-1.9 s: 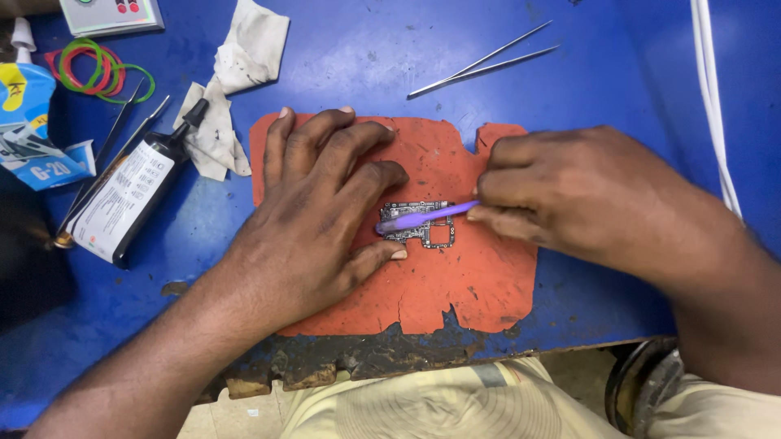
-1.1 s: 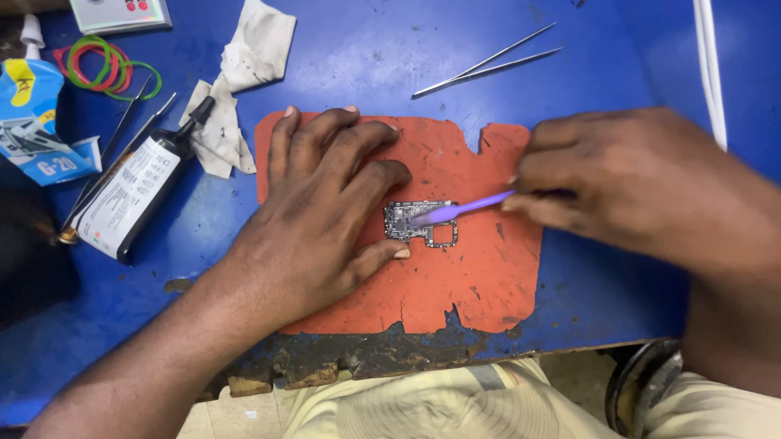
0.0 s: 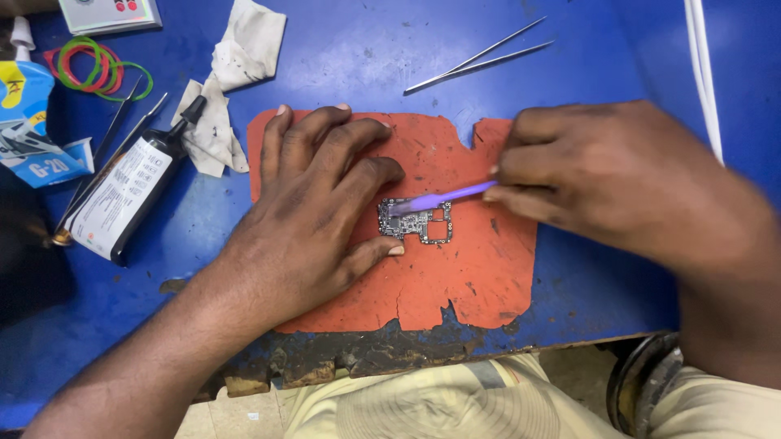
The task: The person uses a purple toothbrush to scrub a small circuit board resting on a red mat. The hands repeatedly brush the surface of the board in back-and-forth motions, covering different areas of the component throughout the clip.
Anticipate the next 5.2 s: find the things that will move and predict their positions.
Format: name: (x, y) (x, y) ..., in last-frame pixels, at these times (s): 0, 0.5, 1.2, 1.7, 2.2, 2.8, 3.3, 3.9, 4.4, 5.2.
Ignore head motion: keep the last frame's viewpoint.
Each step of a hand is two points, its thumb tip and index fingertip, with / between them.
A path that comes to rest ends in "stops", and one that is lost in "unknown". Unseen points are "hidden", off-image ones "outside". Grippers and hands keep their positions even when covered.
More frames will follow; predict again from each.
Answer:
purple toothbrush: (451, 195) (442, 196) (441, 198) (460, 200) (433, 213) (426, 218) (457, 209) (431, 198) (459, 193) (444, 197)
left hand: (392, 255)/(393, 173) (392, 253)/(391, 173) (390, 255)/(393, 175) (394, 255)/(394, 175) (396, 255)/(392, 175) (357, 242)/(389, 168) (344, 244)/(387, 164) (342, 234)/(384, 161) (342, 237)/(386, 163) (377, 248)/(389, 168)
right hand: (494, 209)/(520, 185) (497, 213)/(513, 192) (493, 217)/(512, 198) (508, 216)/(527, 196) (481, 230)/(512, 213) (473, 233)/(497, 215) (508, 219)/(524, 201) (478, 214)/(505, 197) (504, 207)/(531, 191) (488, 218)/(512, 198)

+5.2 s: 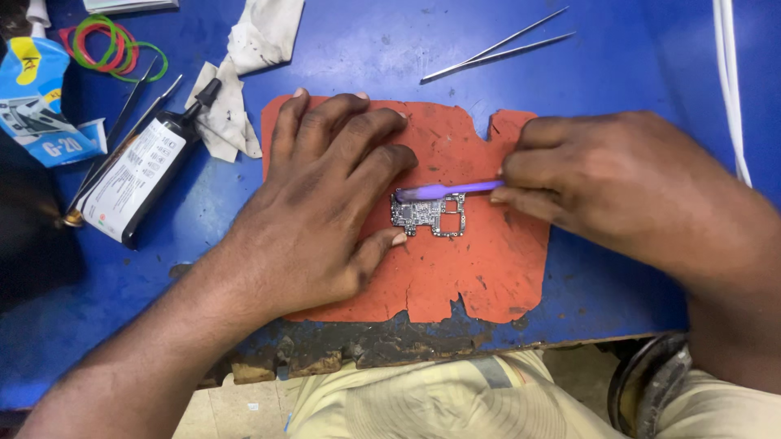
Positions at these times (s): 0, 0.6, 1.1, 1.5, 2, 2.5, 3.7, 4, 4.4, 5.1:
purple toothbrush: (459, 189) (480, 189) (444, 203) (459, 209) (466, 206) (448, 204) (453, 198) stops
left hand: (389, 238)/(405, 156) (392, 234)/(405, 156) (392, 236)/(405, 158) (379, 233)/(405, 159) (355, 232)/(407, 161) (354, 228)/(406, 160) (356, 224)/(407, 159) (365, 226)/(408, 162) (370, 229)/(407, 161) (388, 235)/(406, 165)
right hand: (503, 211)/(527, 191) (523, 209)/(542, 187) (498, 223)/(525, 207) (514, 227)/(525, 209) (509, 221)/(531, 198) (495, 218)/(517, 202) (493, 214)/(519, 191) (493, 213)/(521, 188) (501, 210)/(518, 184) (507, 214)/(527, 183)

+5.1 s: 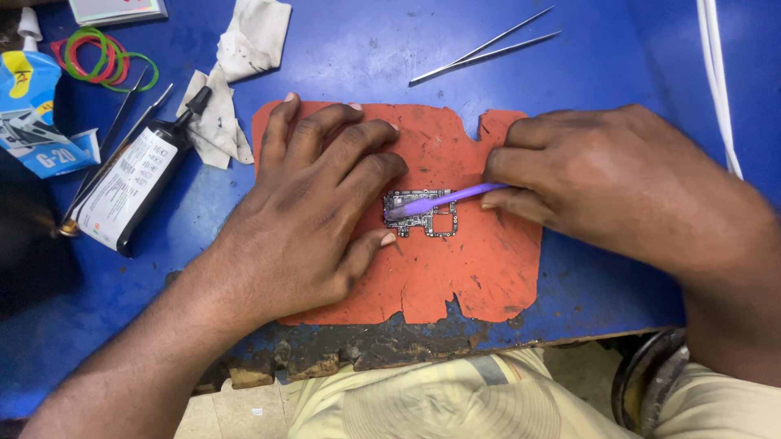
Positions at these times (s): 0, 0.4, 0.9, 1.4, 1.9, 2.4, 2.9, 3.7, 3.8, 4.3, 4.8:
purple toothbrush: (447, 199) (475, 176) (459, 175) (445, 195) (457, 178) (442, 195) (454, 174) (440, 192) (449, 181) stops
left hand: (381, 238)/(396, 168) (388, 241)/(397, 164) (382, 229)/(391, 195) (382, 227)/(398, 194) (380, 227)/(395, 193) stops
right hand: (498, 214)/(517, 182) (527, 146)/(511, 125) (508, 141)/(514, 134) (510, 154)/(499, 155) (502, 152)/(504, 129) (487, 169)/(500, 147) (496, 153)/(507, 130) (493, 157)/(497, 148) (495, 158)/(499, 133) (495, 160)/(502, 138) (499, 156)/(500, 135)

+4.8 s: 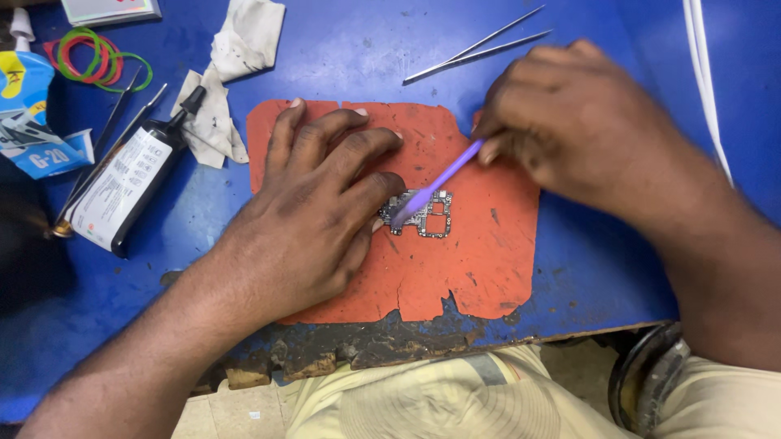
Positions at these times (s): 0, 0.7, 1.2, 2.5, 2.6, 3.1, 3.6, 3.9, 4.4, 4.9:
purple toothbrush: (442, 179) (445, 173) (432, 187) (435, 180) (424, 196) (445, 168) (427, 194) (426, 195) (440, 177) (437, 176)
right hand: (493, 155)/(493, 134) (490, 152)/(499, 130) (483, 156)/(494, 145) (486, 159)/(495, 141) (475, 168)/(485, 153) (490, 145)/(503, 126) (482, 164)/(485, 154) (491, 164)/(485, 156) (493, 154)/(495, 133) (495, 154)/(494, 136)

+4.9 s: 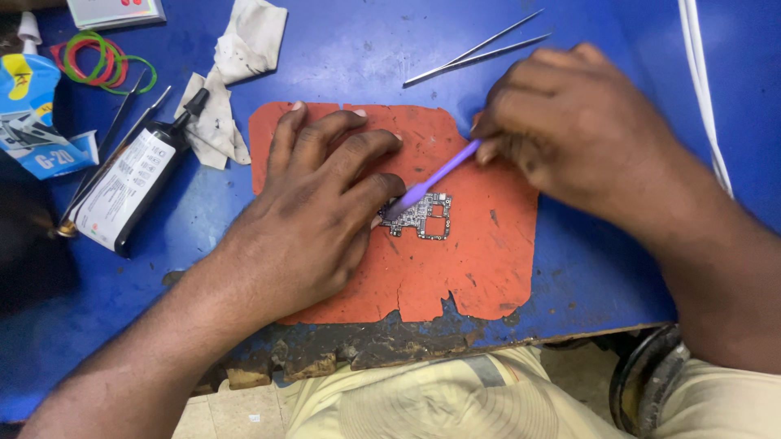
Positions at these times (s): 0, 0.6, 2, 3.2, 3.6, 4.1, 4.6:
purple toothbrush: (437, 177) (450, 166) (443, 176) (435, 187) (451, 167) (434, 195) (449, 178)
right hand: (494, 155)/(493, 137) (493, 144)/(505, 125) (493, 156)/(492, 132) (487, 162)/(494, 143) (499, 144)/(505, 128) (494, 167)/(490, 161) (497, 150)/(500, 135)

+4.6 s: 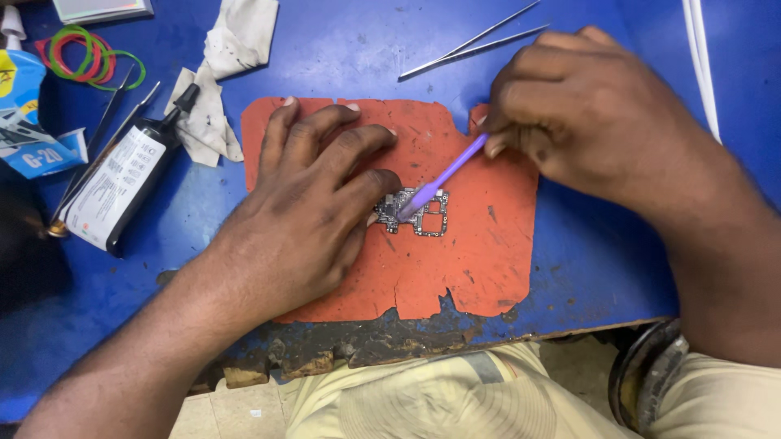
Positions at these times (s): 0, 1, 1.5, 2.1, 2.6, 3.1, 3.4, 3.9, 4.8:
purple toothbrush: (447, 174) (440, 181) (440, 181) (436, 183) (431, 188) (440, 172) (446, 169) (422, 193) (444, 171)
right hand: (496, 146)/(498, 130) (498, 147)/(493, 133) (489, 155)/(489, 133) (489, 155)/(490, 136) (486, 162)/(489, 146) (492, 145)/(489, 125) (492, 146)/(505, 126) (483, 161)/(480, 149) (501, 143)/(495, 130)

